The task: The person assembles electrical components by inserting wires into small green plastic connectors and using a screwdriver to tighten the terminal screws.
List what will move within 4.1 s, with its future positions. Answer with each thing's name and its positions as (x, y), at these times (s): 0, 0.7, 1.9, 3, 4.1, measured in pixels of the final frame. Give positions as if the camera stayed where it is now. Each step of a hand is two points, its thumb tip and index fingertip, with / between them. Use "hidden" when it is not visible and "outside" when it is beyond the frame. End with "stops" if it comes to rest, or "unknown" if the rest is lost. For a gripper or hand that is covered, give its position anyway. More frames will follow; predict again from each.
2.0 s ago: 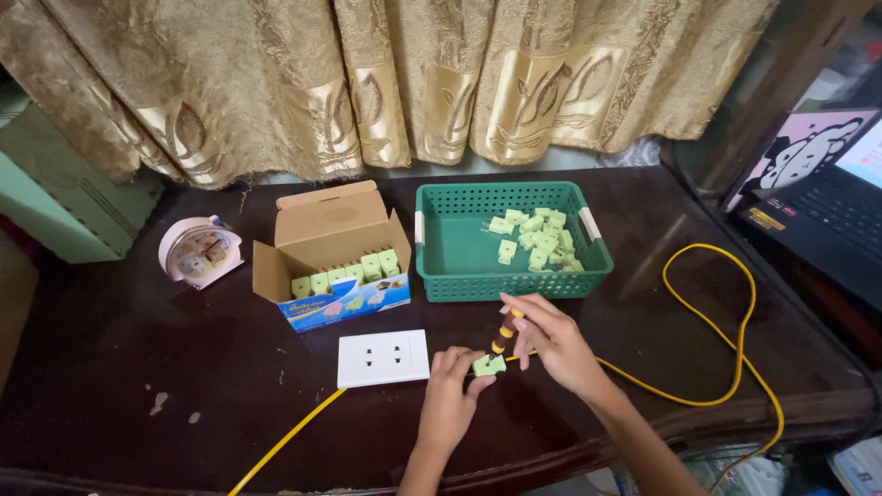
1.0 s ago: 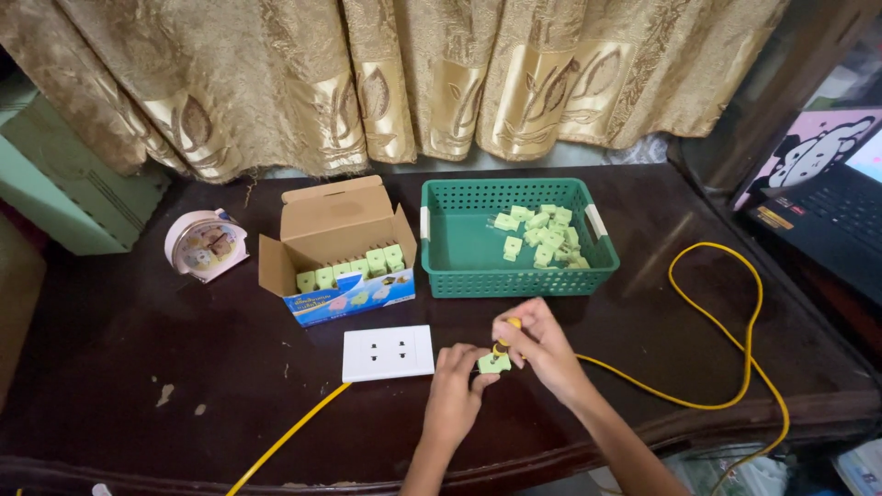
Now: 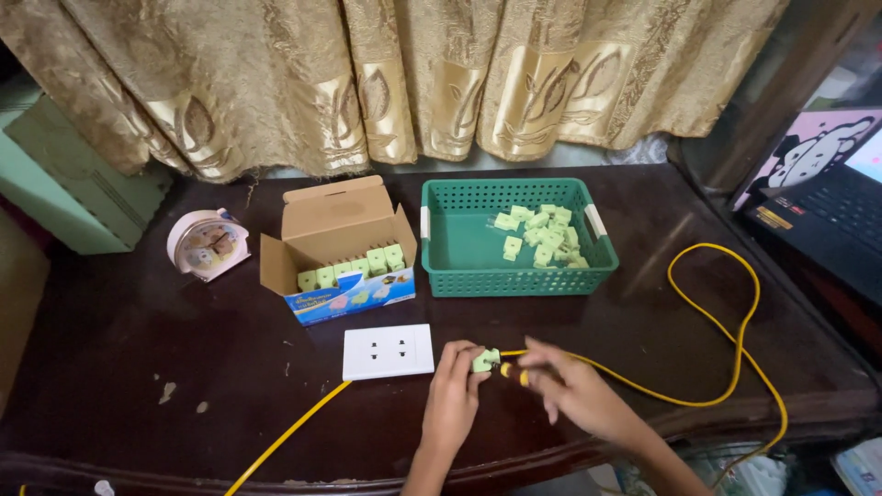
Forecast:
yellow and maroon screwdriver: (517, 373) (520, 389) (510, 370) (491, 335) (488, 330)
right hand: (526, 375)/(524, 343) (502, 370)/(509, 394) (514, 381)/(519, 367) (497, 312)/(485, 318) (498, 305)/(474, 299)

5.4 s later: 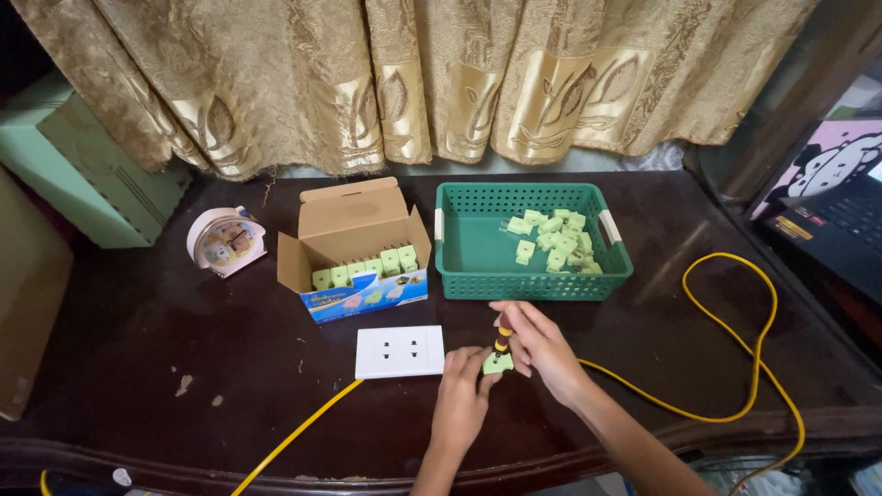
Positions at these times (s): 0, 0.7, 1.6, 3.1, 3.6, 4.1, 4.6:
yellow and maroon screwdriver: (503, 335) (518, 322) (520, 332) (559, 346) stops
light green plug casing: (498, 364) (498, 369) (506, 400) (502, 395) stops
yellow cable: (725, 420) (725, 420) (725, 420) (730, 441) (728, 443) (726, 445) (721, 447)
left hand: (497, 374)/(492, 347) (499, 383)/(492, 348) (524, 391)/(492, 354) (507, 382)/(506, 373) (508, 413)/(501, 356) (488, 381)/(491, 373) (477, 376)/(485, 378)
right hand: (512, 309)/(489, 305) (521, 298)/(511, 308) (524, 317)/(514, 318) (529, 391)/(527, 387) (532, 386)/(531, 386) (543, 375)/(542, 374) (534, 376)/(532, 375)

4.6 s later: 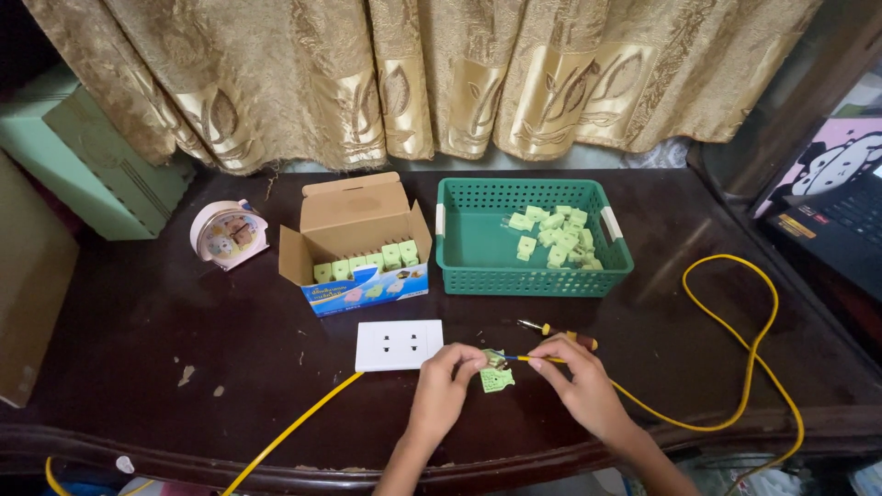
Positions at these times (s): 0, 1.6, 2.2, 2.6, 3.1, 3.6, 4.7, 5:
yellow and maroon screwdriver: (561, 335) (561, 335) (548, 327) (521, 363) (515, 365) (506, 355) stops
yellow cable: (717, 427) (739, 425) stops
metal plug pin: hidden (454, 371) (458, 353) (463, 349) (471, 352) (474, 352) (475, 345) (474, 341)
left hand: (478, 360)/(485, 362) (441, 373)/(446, 370) (452, 368)/(453, 366) (461, 361)/(460, 347) (469, 365)/(469, 351) (470, 364)/(473, 351) (471, 356)/(473, 344) (471, 354)/(473, 343)
right hand: (534, 360)/(532, 360) (810, 250)/(853, 227) (549, 336)/(552, 331) (513, 380)/(523, 356) (504, 376)/(512, 364) (503, 363)/(498, 347) (497, 358)/(500, 333) (501, 357)/(511, 342)

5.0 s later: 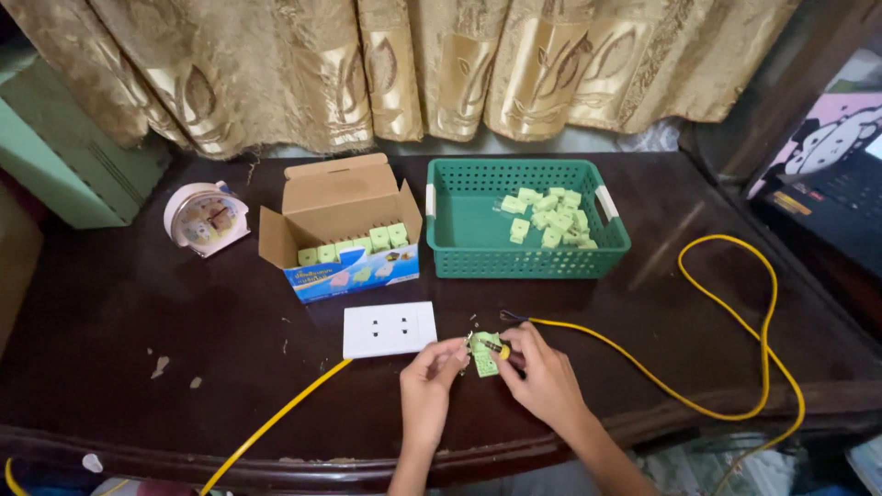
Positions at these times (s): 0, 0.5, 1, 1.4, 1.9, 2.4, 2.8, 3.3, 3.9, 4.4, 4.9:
right hand: (495, 356)/(504, 340) (492, 351)/(503, 343) (491, 354)/(495, 335) (497, 356)/(501, 330) (494, 355)/(508, 348) (499, 347)/(498, 329) (491, 356)/(509, 345) (494, 345)/(493, 325) (492, 355)/(507, 346) (497, 345)/(494, 320) (492, 354)/(505, 342)

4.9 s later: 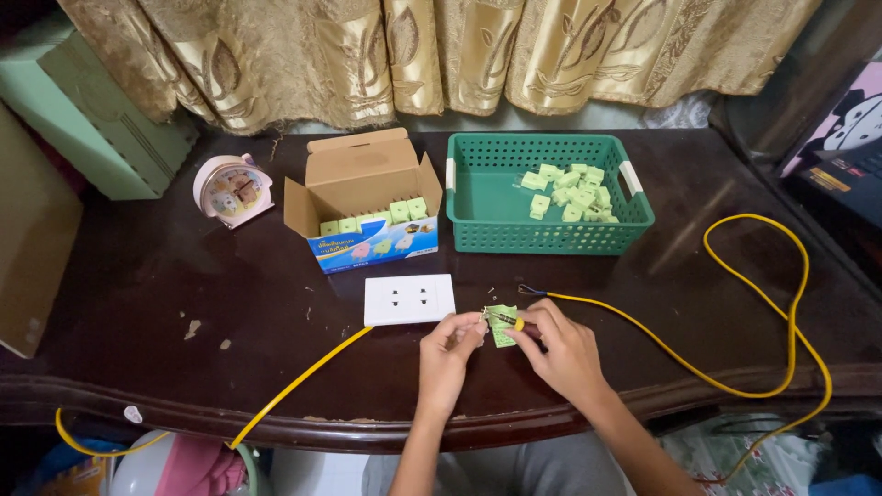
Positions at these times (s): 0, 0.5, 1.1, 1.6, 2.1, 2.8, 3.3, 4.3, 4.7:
left hand: (482, 327)/(485, 319) (486, 328)/(490, 323) (484, 328)/(488, 321) (486, 326)/(490, 323) (484, 337)/(493, 331) (484, 333)/(489, 344) (469, 341)/(492, 330) (474, 332)/(479, 330) (477, 332)/(477, 322)
right hand: (509, 331)/(522, 320) (507, 335)/(513, 302) (516, 322)/(513, 308) (522, 324)/(522, 324) (535, 314)/(537, 318) (529, 314)/(533, 318) (532, 317)/(534, 319) (512, 345)/(521, 335) (510, 344)/(522, 334)

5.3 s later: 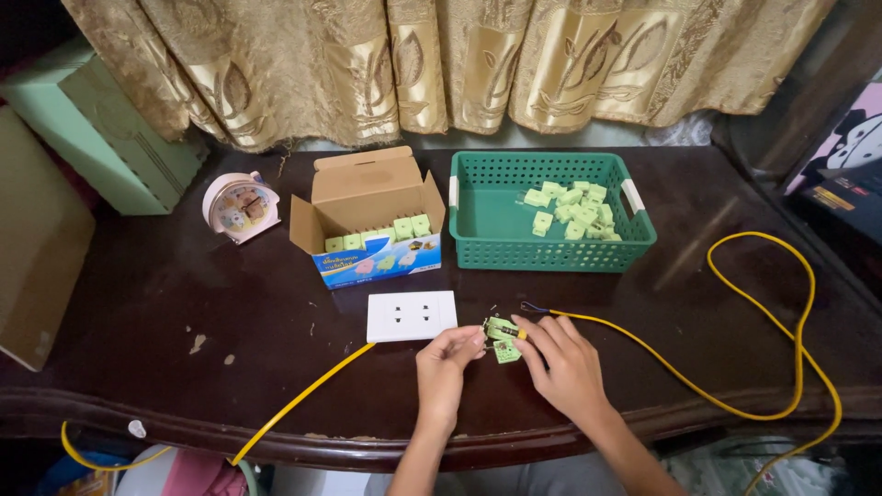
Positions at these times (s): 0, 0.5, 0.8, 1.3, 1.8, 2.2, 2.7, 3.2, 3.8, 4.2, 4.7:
right hand: (519, 340)/(515, 318) (515, 349)/(528, 332) (514, 344)/(522, 332) (519, 347)/(524, 322) (522, 337)/(520, 324) (517, 347)/(520, 317) (519, 339)/(524, 327) (515, 348)/(537, 339) (512, 348)/(518, 316) (517, 341)/(531, 334) (522, 341)/(519, 329)

